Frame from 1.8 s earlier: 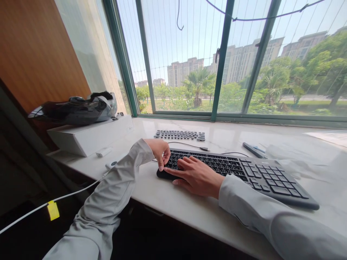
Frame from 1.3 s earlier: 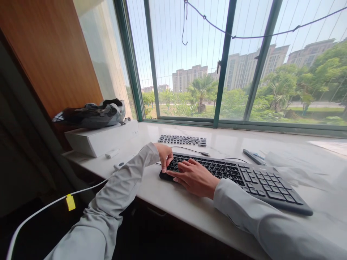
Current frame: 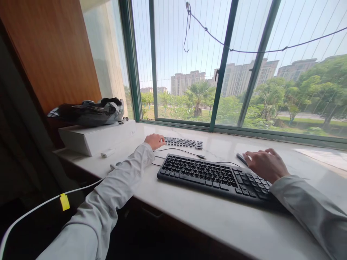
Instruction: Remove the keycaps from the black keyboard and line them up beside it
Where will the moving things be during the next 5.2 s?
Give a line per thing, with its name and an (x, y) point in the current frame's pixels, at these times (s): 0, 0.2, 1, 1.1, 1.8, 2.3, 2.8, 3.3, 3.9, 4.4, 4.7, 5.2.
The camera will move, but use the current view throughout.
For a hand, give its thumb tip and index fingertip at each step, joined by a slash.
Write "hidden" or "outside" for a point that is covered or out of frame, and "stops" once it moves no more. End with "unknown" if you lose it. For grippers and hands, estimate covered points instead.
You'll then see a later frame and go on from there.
long black keycap: hidden hidden hidden hidden (227, 176) (228, 182) stops
left hand: (166, 144)/(163, 143) (166, 142)/(162, 142) (197, 149)/(195, 146) (198, 149)/(195, 147) (226, 181)/(223, 177) (228, 184)/(225, 180) (223, 184)/(227, 186) (218, 182)/(227, 189) (219, 184)/(225, 191) (211, 160)/(214, 164) (192, 149)/(191, 149) (192, 147)/(192, 146)
right hand: (244, 155)/(248, 161) (245, 157)/(250, 163) (244, 158)/(246, 164) (242, 158)/(244, 164) (234, 179)/(229, 175) (234, 187)/(228, 180) (236, 185)/(231, 186) (235, 184)/(235, 192) (240, 188)/(235, 191) (240, 177)/(229, 178) (243, 182)/(228, 185) (240, 175)/(230, 178)

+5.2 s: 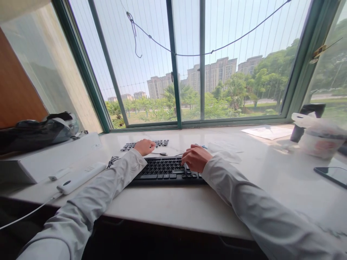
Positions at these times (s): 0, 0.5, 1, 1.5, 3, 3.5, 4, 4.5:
wide black keycap: hidden hidden (171, 144) (178, 156) (176, 150) (179, 157) (180, 165) (180, 167)
left hand: (155, 147)/(156, 146) (165, 146)/(163, 146) (171, 146)/(171, 146) (177, 158)/(176, 156) (174, 152)/(174, 150) (177, 161)/(177, 159) (177, 168)/(181, 166) (176, 169)/(180, 169)
right hand: (188, 162)/(182, 167) (189, 161)/(184, 164) (186, 153)/(181, 152) (177, 158)/(180, 159) (176, 171)/(184, 167) (181, 158)/(182, 157) (183, 168)/(182, 165) (184, 168)/(182, 167)

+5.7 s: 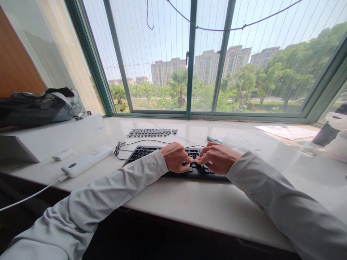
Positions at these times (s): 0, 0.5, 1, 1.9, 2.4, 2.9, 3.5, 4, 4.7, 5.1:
left hand: (188, 164)/(188, 164) (189, 164)/(186, 165) (190, 164)/(190, 165) (191, 162)/(193, 160) (185, 161)/(190, 165) (184, 159)/(192, 161) (182, 163)/(193, 170) (183, 154)/(190, 159) (193, 160)/(192, 161) (193, 160)/(191, 160)

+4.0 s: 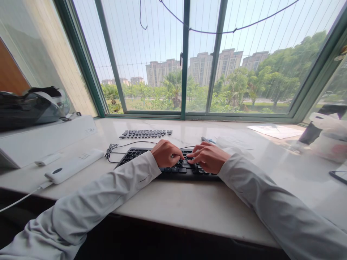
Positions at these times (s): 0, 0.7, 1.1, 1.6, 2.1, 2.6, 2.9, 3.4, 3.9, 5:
dark keycap puller tool: (207, 141) (207, 141) (207, 141) (205, 142) (195, 135) (193, 146) (190, 146) (192, 146) (184, 131) (198, 138)
left hand: (177, 156)/(184, 160) (187, 162)/(187, 162) (188, 161)/(185, 161) (184, 156)/(183, 158) (183, 151)/(182, 151) (187, 154)/(186, 154) (189, 160)/(193, 155) (190, 146)/(189, 143) (179, 131)/(177, 133) (188, 154)/(186, 155)
right hand: (200, 163)/(188, 166) (192, 158)/(193, 161) (210, 142)/(210, 143) (208, 144)/(213, 144) (193, 140)/(195, 137) (198, 124)/(198, 134) (202, 128)/(193, 129) (189, 136)/(190, 140) (199, 130)/(199, 132) (192, 133)/(196, 135)

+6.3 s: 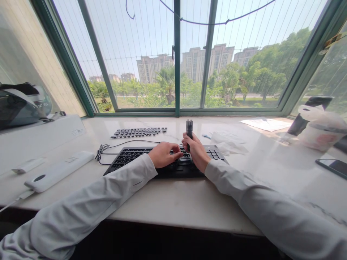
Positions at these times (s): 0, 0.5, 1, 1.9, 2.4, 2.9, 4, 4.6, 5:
dark keycap puller tool: (189, 134) (190, 134) (188, 136) (190, 132) (188, 133) (187, 133) (197, 135) (189, 137) (196, 132)
left hand: (184, 154)/(178, 157) (189, 159)/(186, 160) (188, 162)/(188, 160) (188, 156)/(183, 158) (184, 153)/(182, 154) (184, 156)/(181, 157) (186, 160)/(188, 157) stops

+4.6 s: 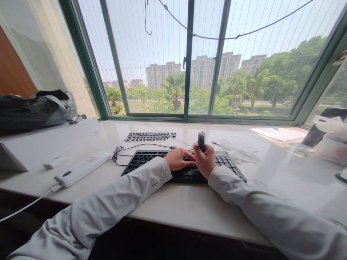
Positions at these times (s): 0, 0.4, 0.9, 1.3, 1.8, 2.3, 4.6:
dark keycap puller tool: (202, 143) (209, 139) (201, 152) (202, 149) (204, 162) (206, 166) (219, 146)
wide black keycap: (198, 164) (198, 164) (198, 162) (197, 156) (193, 151) stops
left hand: (197, 165)/(196, 163) (197, 164)/(196, 162) (197, 161)/(196, 161) (198, 159)/(196, 156) (192, 152)/(190, 152) stops
right hand: (194, 144)/(199, 154) (199, 135)/(204, 148) (200, 165)/(199, 160) (199, 159)/(199, 156) (209, 163)/(207, 166) (209, 166)/(203, 167) (223, 149)/(219, 147)

